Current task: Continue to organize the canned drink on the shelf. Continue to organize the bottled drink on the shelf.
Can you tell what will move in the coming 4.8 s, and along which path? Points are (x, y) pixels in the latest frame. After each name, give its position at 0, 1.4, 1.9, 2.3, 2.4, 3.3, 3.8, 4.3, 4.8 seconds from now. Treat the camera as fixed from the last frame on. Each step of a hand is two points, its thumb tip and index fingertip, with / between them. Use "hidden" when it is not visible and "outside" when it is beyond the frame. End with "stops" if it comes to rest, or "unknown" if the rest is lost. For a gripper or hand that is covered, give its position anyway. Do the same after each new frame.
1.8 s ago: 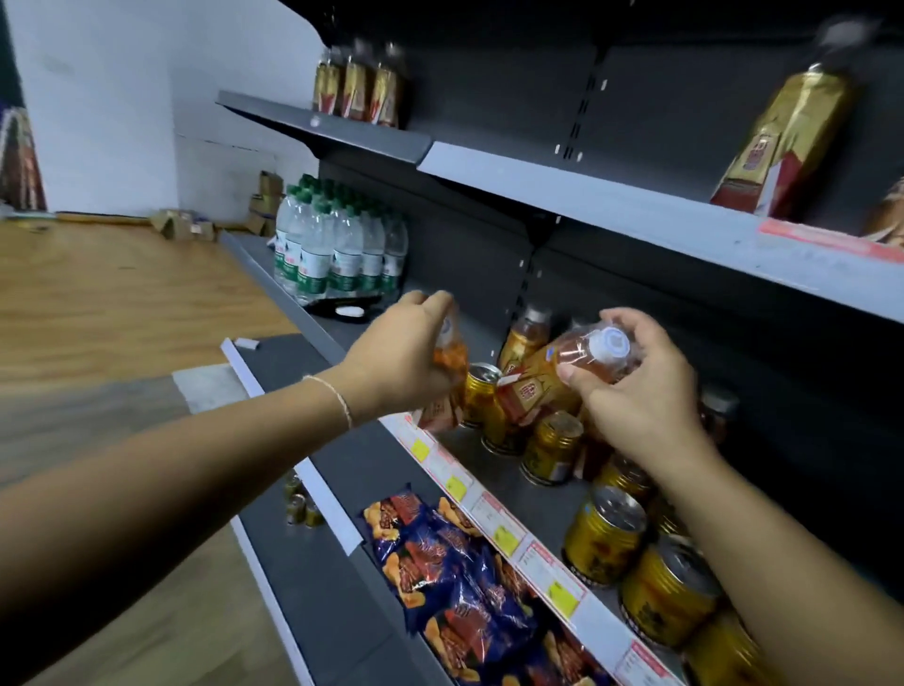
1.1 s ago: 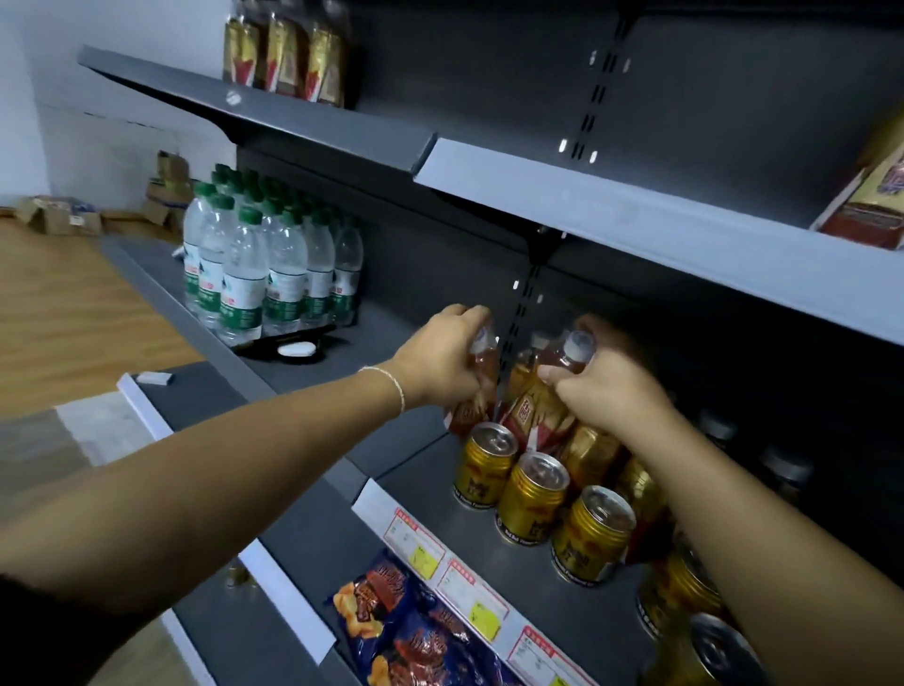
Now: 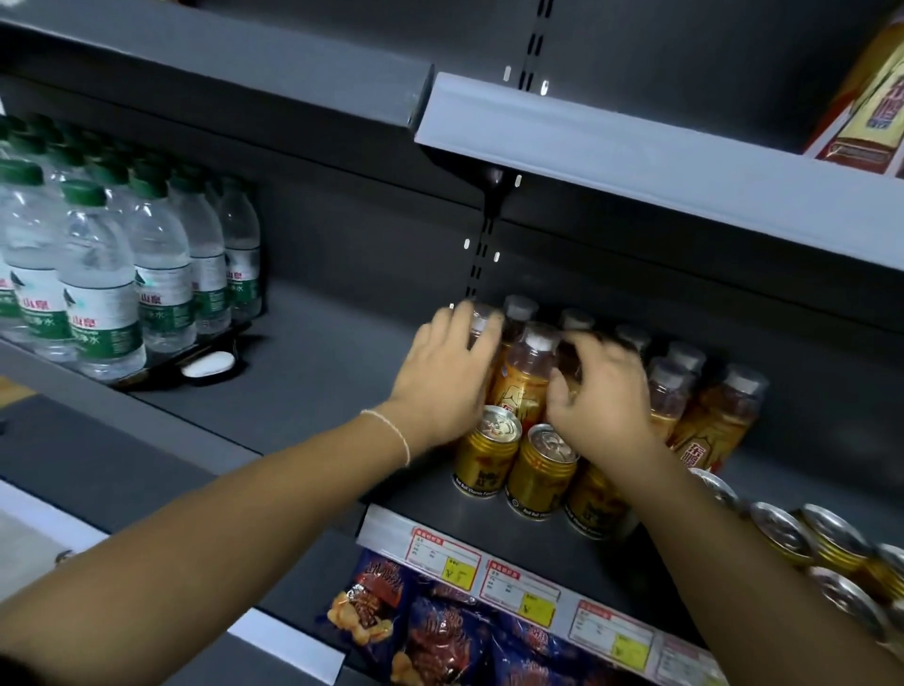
amber drink bottle with white cap: (482, 347) (458, 364) (458, 364) hidden hidden hidden hidden hidden hidden
gold Red Bull can: (487, 450) (565, 494) outside hidden hidden hidden hidden hidden outside
gold Red Bull can: (542, 470) (660, 564) outside hidden hidden hidden hidden hidden outside
left hand: (481, 378)/(490, 318) (590, 531)/(560, 468) outside unknown
right hand: (553, 371)/(566, 332) (657, 603)/(684, 495) unknown

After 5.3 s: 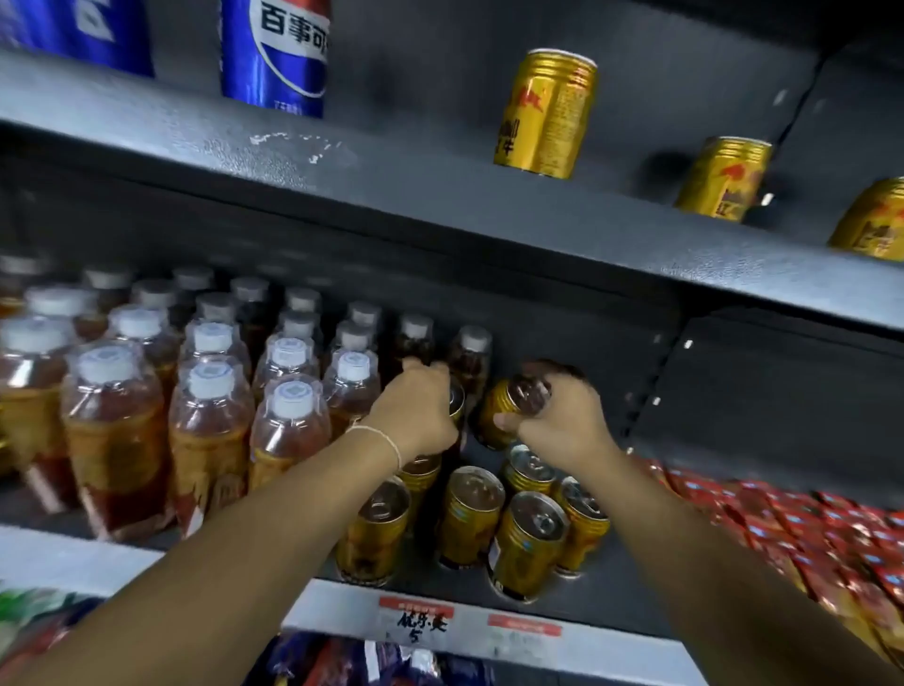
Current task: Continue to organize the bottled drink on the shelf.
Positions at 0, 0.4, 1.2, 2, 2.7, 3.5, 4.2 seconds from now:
gold Red Bull can: (449, 405) (441, 414) (426, 433) (426, 433) hidden hidden hidden
gold Red Bull can: (508, 409) (480, 430) (480, 447) (480, 447) hidden hidden hidden
amber drink bottle with white cap: (412, 347) (412, 347) (416, 377) (437, 360) (373, 361) outside outside
amber drink bottle with white cap: (470, 365) (470, 365) (461, 380) (480, 386) (436, 389) outside outside
left hand: (446, 430)/(441, 388) (444, 447)/(433, 422) (443, 358)/(438, 321) (448, 370)/(447, 338) (362, 395)/(374, 282) outside outside
right hand: (491, 415)/(515, 374) (472, 459)/(472, 405) (457, 375)/(459, 319) (484, 399)/(481, 350) (418, 407)/(443, 313) outside outside

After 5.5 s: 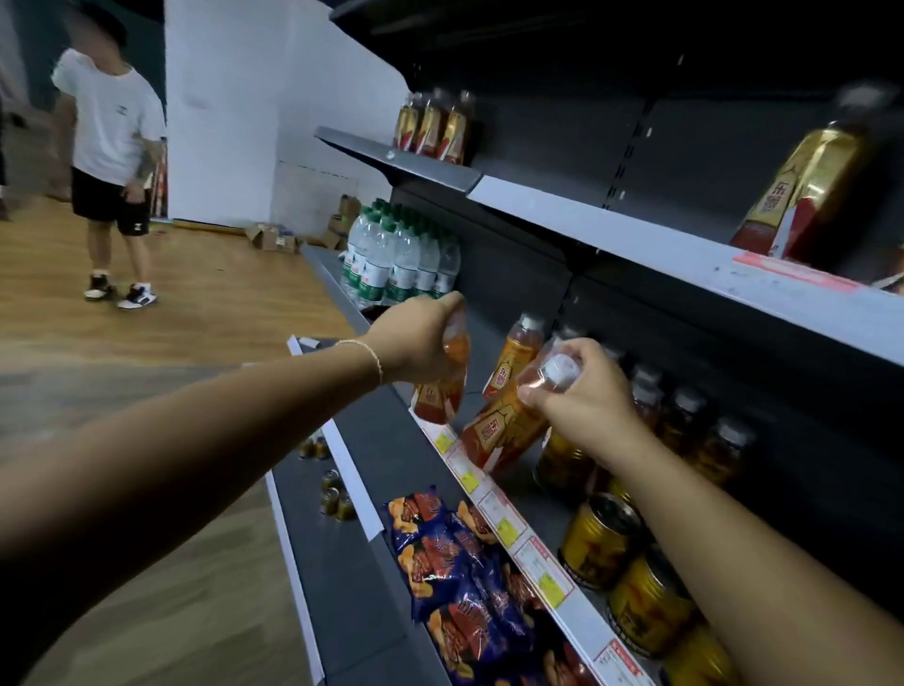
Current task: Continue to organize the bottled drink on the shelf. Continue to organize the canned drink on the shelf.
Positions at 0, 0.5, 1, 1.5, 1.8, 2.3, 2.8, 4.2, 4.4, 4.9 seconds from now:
amber drink bottle with white cap: (442, 371) (473, 372) (492, 371) (498, 370) (503, 361) (492, 363) (492, 363) hidden hidden hidden
amber drink bottle with white cap: (517, 412) (530, 396) (526, 393) (522, 388) (528, 386) (528, 386) (528, 386) hidden hidden hidden
left hand: (456, 362)/(455, 315) (489, 351)/(490, 311) (504, 356)/(515, 317) (512, 358)/(529, 318) (497, 359)/(525, 317) (577, 455)/(594, 433) (568, 475)/(590, 442) unknown
right hand: (519, 391)/(548, 359) (520, 374)/(553, 341) (526, 364)/(565, 346) (524, 367)/(572, 347) (570, 401)/(618, 379) (566, 504)/(600, 500) (562, 516)/(603, 499) unknown

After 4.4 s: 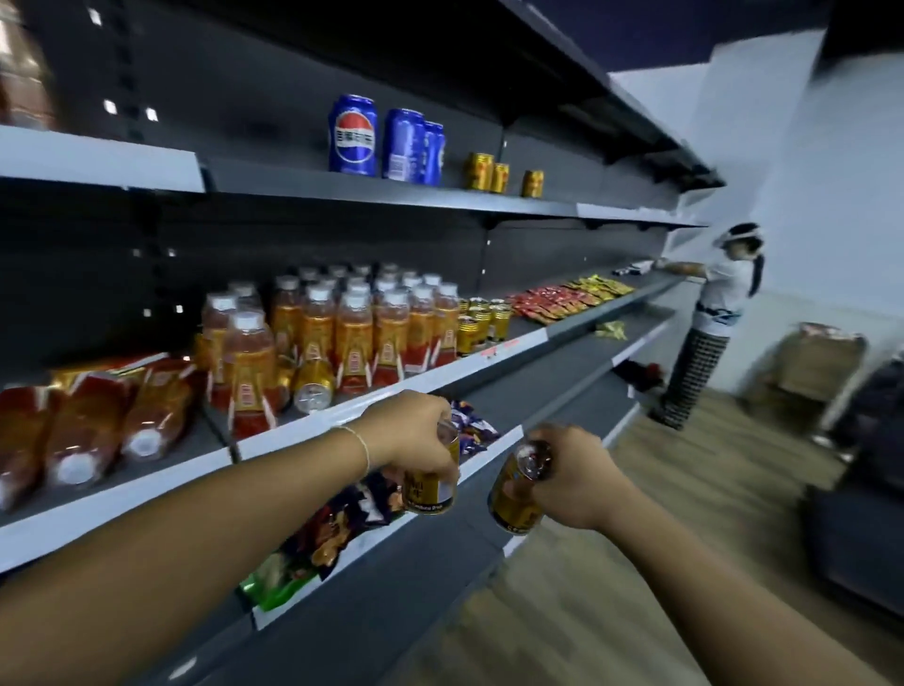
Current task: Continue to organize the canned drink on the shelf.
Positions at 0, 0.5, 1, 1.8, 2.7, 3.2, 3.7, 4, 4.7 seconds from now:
gold Red Bull can: (431, 471) (487, 397) (490, 287) (438, 284) hidden hidden hidden hidden hidden
gold Red Bull can: (518, 487) (548, 414) (524, 301) (472, 276) (447, 296) (458, 287) hidden hidden hidden
left hand: (462, 479)/(444, 440) (508, 396)/(499, 374) (498, 292)/(494, 272) (448, 289)/(439, 275) (435, 299)/(427, 298) (440, 254)/(443, 259) (429, 294)/(417, 292) (436, 318)/(425, 293) (452, 336)/(442, 307)
right hand: (514, 481)/(532, 466) (545, 396)/(557, 392) (516, 303)/(527, 286) (467, 277)/(479, 275) (444, 292)/(441, 289) (445, 264)/(435, 257) (440, 299)/(429, 289) (442, 322)/(421, 287) (462, 329)/(445, 297)

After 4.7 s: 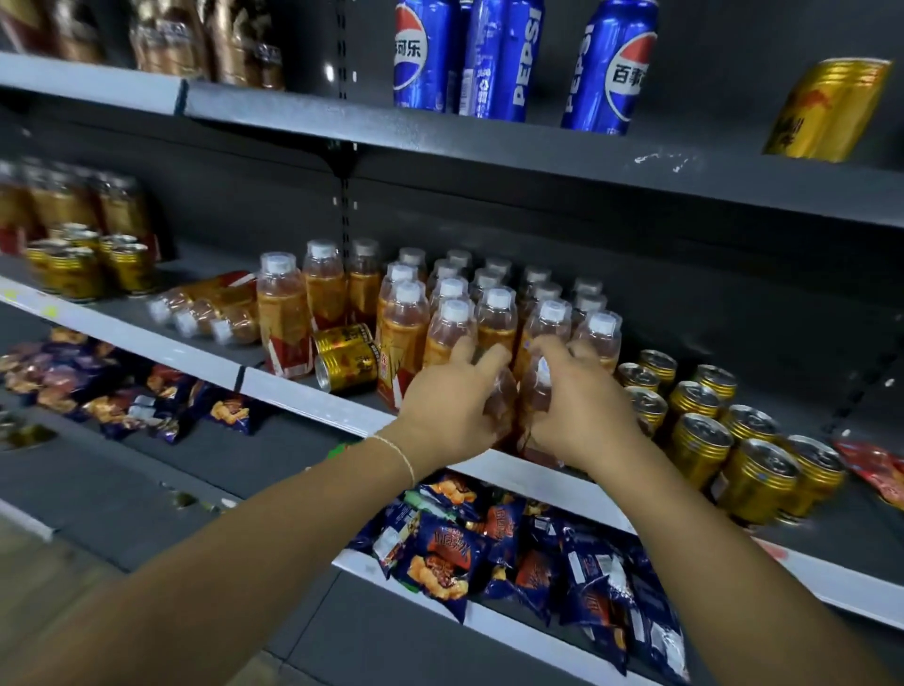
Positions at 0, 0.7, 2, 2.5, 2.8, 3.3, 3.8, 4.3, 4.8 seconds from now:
amber drink bottle with white cap: (494, 403) (149, 437) outside outside outside outside outside outside outside
amber drink bottle with white cap: (538, 407) (227, 427) outside outside outside outside outside outside outside
left hand: (489, 414)/(500, 359) (166, 399)/(163, 347) outside outside outside outside outside outside outside
right hand: (535, 419)/(529, 348) (198, 409)/(208, 333) outside outside outside outside outside outside outside

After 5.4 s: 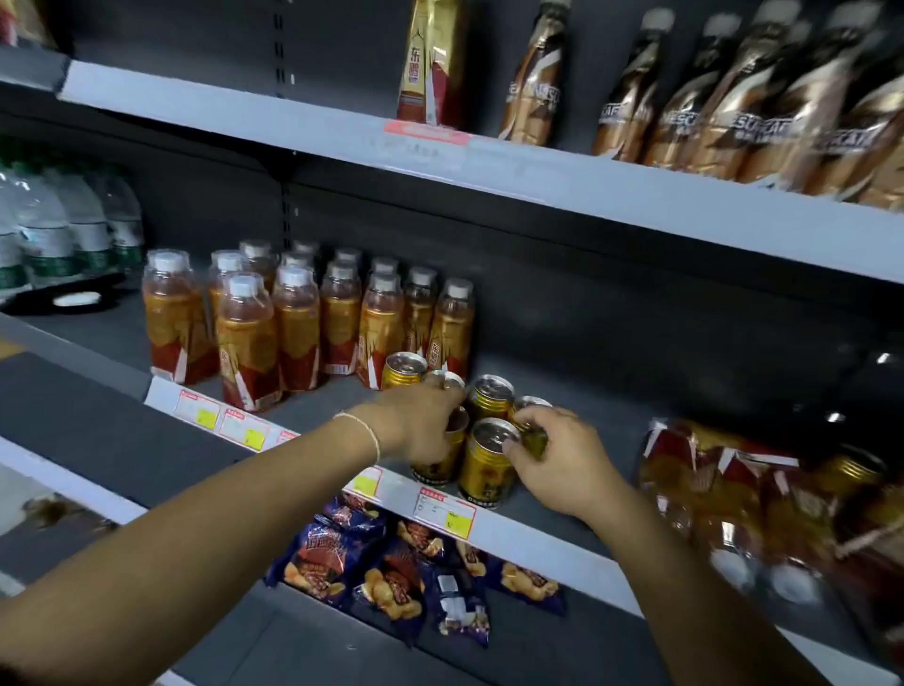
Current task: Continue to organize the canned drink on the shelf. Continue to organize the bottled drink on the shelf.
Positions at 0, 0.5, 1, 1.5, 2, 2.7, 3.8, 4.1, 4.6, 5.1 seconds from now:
gold Red Bull can: (441, 447) (444, 446) (449, 454) (614, 473) outside outside outside outside stops
gold Red Bull can: (489, 461) (490, 460) (499, 461) (692, 526) outside outside outside outside stops
left hand: (438, 438)/(461, 389) (448, 469)/(466, 395) (443, 477)/(465, 401) (604, 520)/(626, 434) outside outside outside outside outside outside
right hand: (505, 440)/(510, 417) (469, 470)/(504, 409) (476, 481)/(509, 436) (653, 551)/(719, 483) outside outside outside outside outside outside

